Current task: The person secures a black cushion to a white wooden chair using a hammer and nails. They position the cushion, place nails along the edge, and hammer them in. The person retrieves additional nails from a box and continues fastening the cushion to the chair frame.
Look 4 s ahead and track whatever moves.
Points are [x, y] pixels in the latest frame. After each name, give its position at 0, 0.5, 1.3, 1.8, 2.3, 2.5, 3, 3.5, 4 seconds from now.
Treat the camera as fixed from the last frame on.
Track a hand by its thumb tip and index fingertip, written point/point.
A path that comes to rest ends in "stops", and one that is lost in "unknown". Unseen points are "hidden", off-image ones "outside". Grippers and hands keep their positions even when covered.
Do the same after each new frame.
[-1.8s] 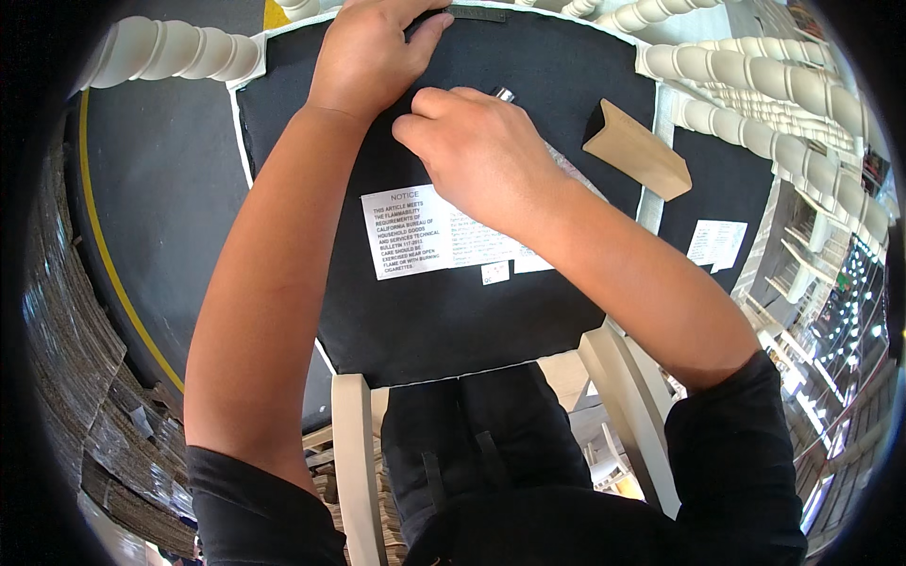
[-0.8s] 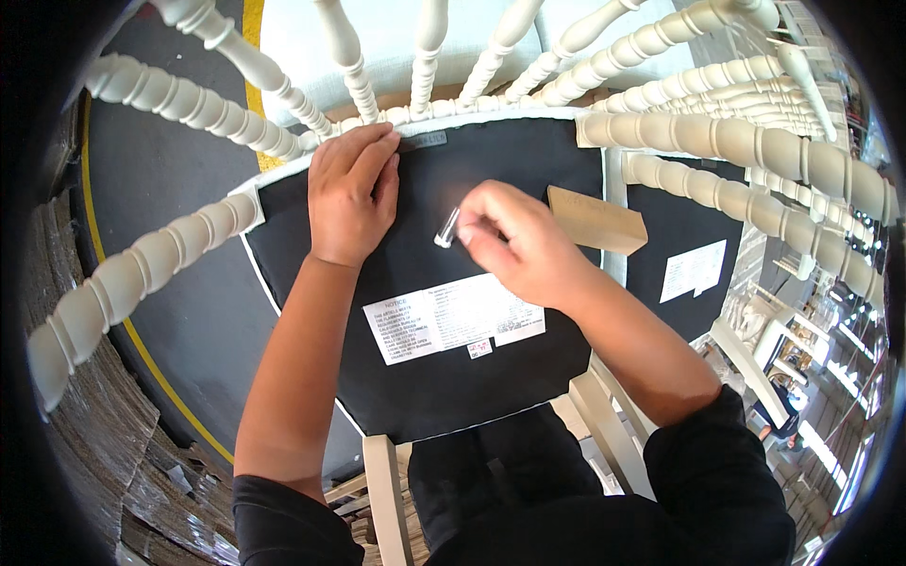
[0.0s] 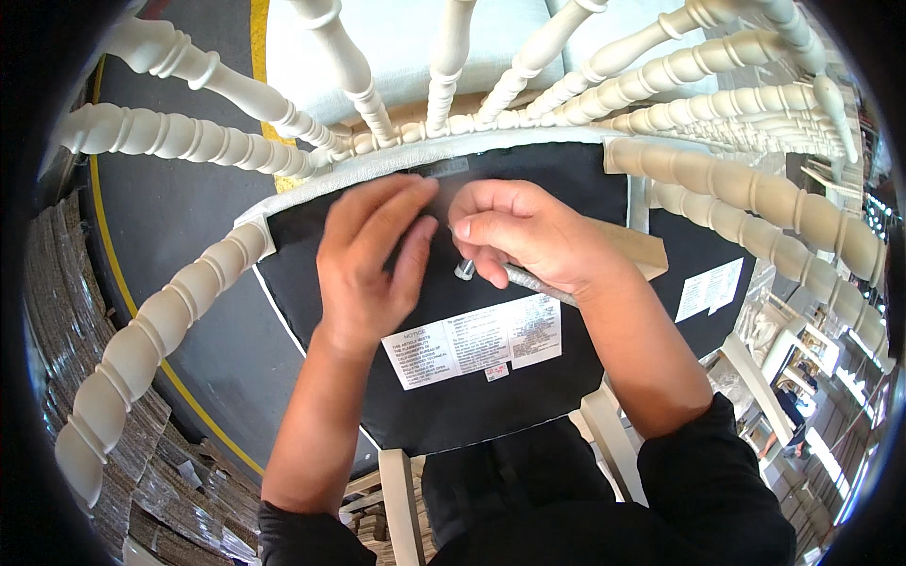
small dark nail: [452, 228] [453, 265] [421, 158] [419, 154] [417, 151] [417, 152] [414, 151] [414, 150] hidden
left hand: [420, 221]/[426, 186] [440, 277]/[445, 260] [409, 152]/[392, 145] [406, 153]/[396, 147] [403, 156]/[397, 143] [406, 155]/[399, 140] [405, 154]/[396, 143] [405, 152]/[395, 141] [391, 159]/[384, 132]
right hand: [455, 226]/[456, 238] [458, 263]/[458, 270] [422, 153]/[434, 155] [411, 157]/[433, 149] [409, 158]/[433, 148] [411, 157]/[430, 147] [414, 149]/[431, 149] [413, 150]/[427, 148] [501, 232]/[529, 223]

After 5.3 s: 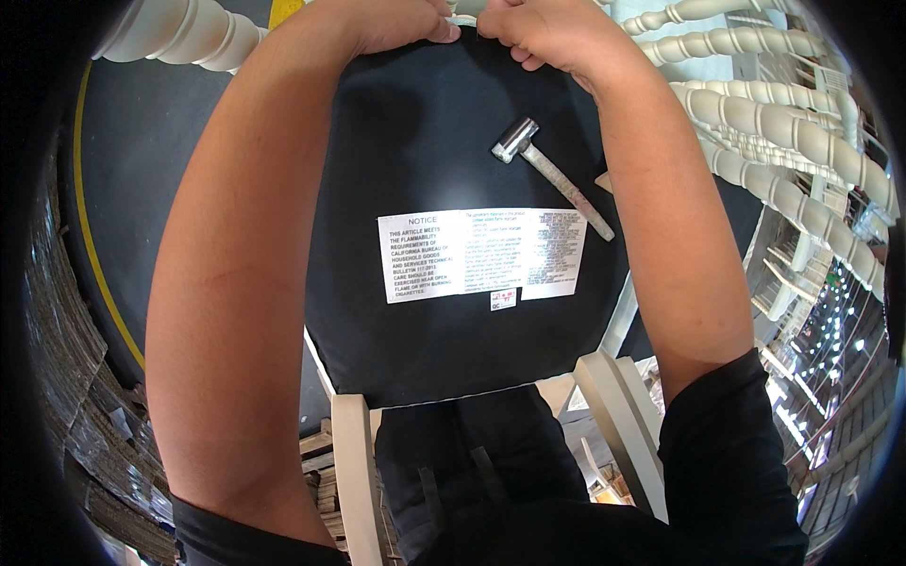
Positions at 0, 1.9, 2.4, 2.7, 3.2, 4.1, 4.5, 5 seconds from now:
small steel hammer with pale handle: [549, 173] [549, 173] [549, 173] [538, 159] [551, 93] [522, 54] [531, 43] [532, 56]
right hand: [484, 25]/[500, 42] [489, 33]/[492, 44] [523, 29]/[517, 40] [536, 171]/[562, 159] [551, 117]/[558, 109] [521, 78]/[533, 54] [522, 72]/[537, 52] [523, 77]/[538, 45]

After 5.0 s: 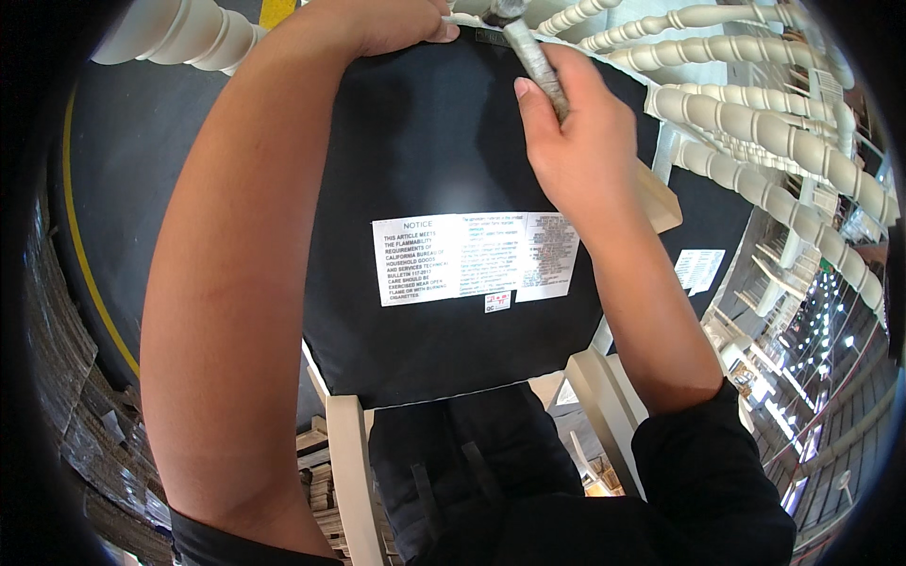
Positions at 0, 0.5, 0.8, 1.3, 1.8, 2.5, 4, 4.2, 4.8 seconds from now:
small steel hammer with pale handle: [532, 59] [527, 66] [621, 46] [511, 63] [549, 42] [647, 84] [211, 559] outside outside
folded brown cardboard corner piece: [655, 198] [655, 198] [655, 198] [655, 198] [655, 198] [655, 198] [579, 176] [530, 258] [470, 463]
left hand: [444, 36]/[432, 34] [445, 33]/[442, 25] [421, 33]/[431, 22] [424, 30]/[429, 19] [419, 36]/[426, 24] [487, 37]/[417, 44] [206, 520]/[214, 519] [236, 548]/[240, 551] outside/[270, 561]
right hand: [522, 79]/[538, 47] [530, 94]/[541, 75] [549, 78]/[570, 67] [513, 100]/[535, 91] [525, 83]/[554, 80] [590, 101]/[607, 104] [561, 203]/[588, 164] [506, 262]/[516, 237] [439, 456]/[436, 429]

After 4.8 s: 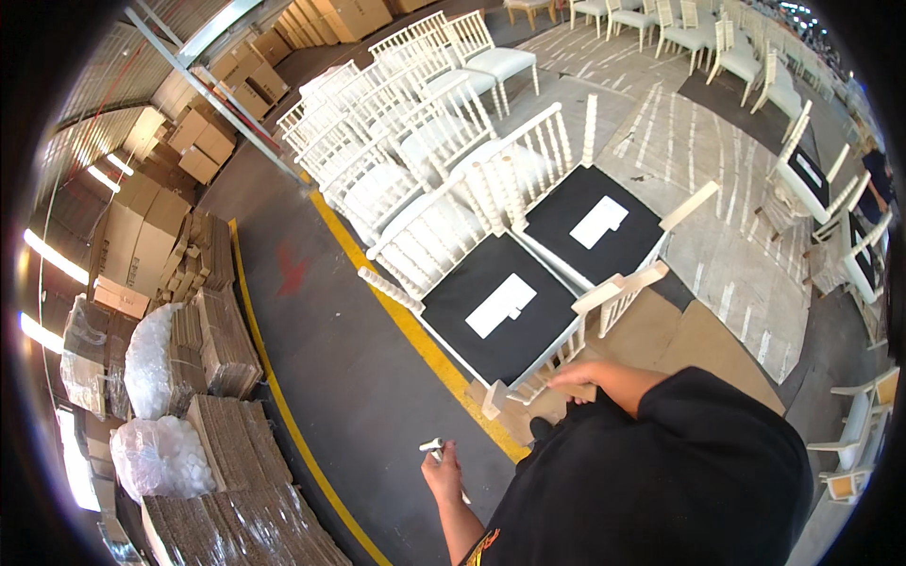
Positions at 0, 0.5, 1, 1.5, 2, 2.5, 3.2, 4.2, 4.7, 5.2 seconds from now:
small steel hammer with pale handle: [444, 466] [554, 412] [682, 397] [680, 359] [632, 344] [739, 349] [811, 391] hidden hidden hidden
folded brown cardboard corner piece: [575, 388] [634, 373] [712, 399] [739, 426] [693, 445] [734, 406] [813, 418] outside hidden hidden
left hand: [449, 439]/[453, 445] [579, 396]/[584, 397] [704, 373]/[703, 380] [701, 345]/[697, 356] [660, 339]/[660, 347] [762, 354]/[758, 361] [825, 385]/[819, 400] unknown
right hand: [546, 386]/[556, 390] [628, 382]/[620, 362] [703, 413]/[702, 382] [728, 434]/[728, 430] [694, 426]/[694, 436] [723, 401]/[727, 411] [805, 422]/[814, 422] unknown

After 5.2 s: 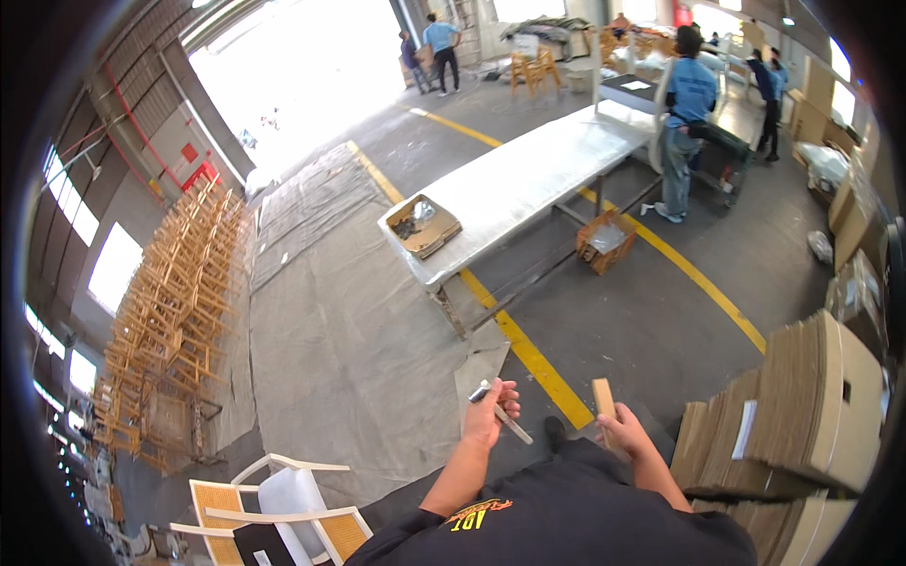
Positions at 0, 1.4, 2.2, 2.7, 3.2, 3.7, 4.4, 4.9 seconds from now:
small steel hammer with pale handle: [500, 412] [429, 358] [418, 283] [447, 266] [438, 278] [439, 287] [446, 294] [451, 297]
folded brown cardboard corner piece: [606, 408] [443, 337] [428, 265] [454, 241] stops
left hand: [496, 376]/[512, 383] [416, 349]/[419, 358] [411, 277]/[413, 281] [437, 256]/[444, 259] [420, 281]/[436, 274] [421, 293]/[433, 285] [424, 297]/[435, 293] [426, 302]/[439, 295]
right hand: [596, 414]/[599, 407] [425, 255]/[424, 248] [420, 250]/[424, 252] [456, 247]/[465, 243] [418, 251]/[424, 245] [425, 244]/[426, 243] stops

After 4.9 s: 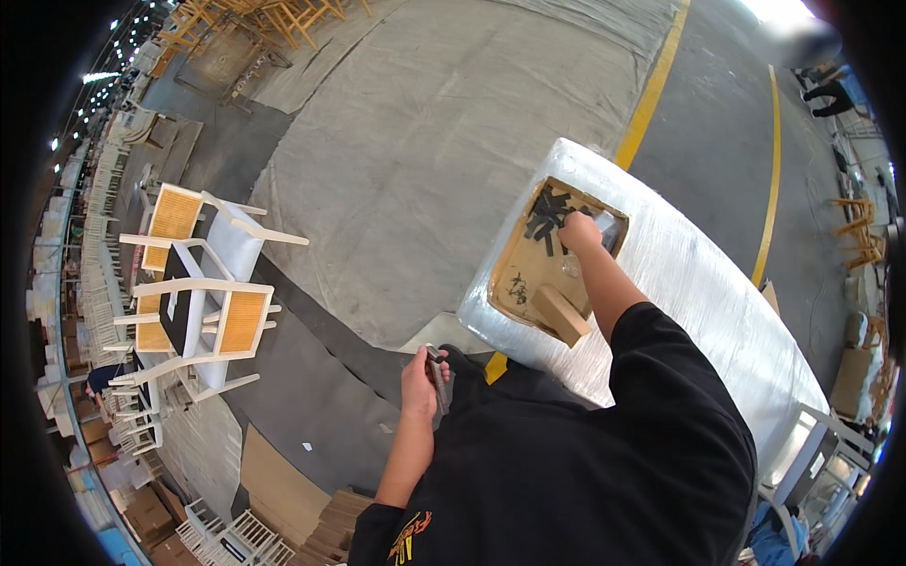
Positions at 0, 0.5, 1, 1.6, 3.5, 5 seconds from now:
small steel hammer with pale handle: [437, 378] [466, 332] [452, 331] [439, 350] [426, 263] [394, 312]
bunch of small black metal plates: hidden [496, 304] [450, 339] [427, 360] [428, 282] hidden
pinch of small dark nails: [517, 289] [517, 289] [517, 289] [517, 289] [493, 270] hidden
left hand: [419, 343]/[443, 349] [404, 309]/[455, 306] [399, 314]/[440, 309] [374, 342]/[415, 329] [367, 267]/[415, 235] [322, 328]/[363, 290]
right hand: [562, 232]/[563, 225] [495, 308]/[495, 300] [490, 295]/[489, 291] [527, 277]/[520, 269] [438, 303]/[438, 299] [398, 361]/[399, 357]

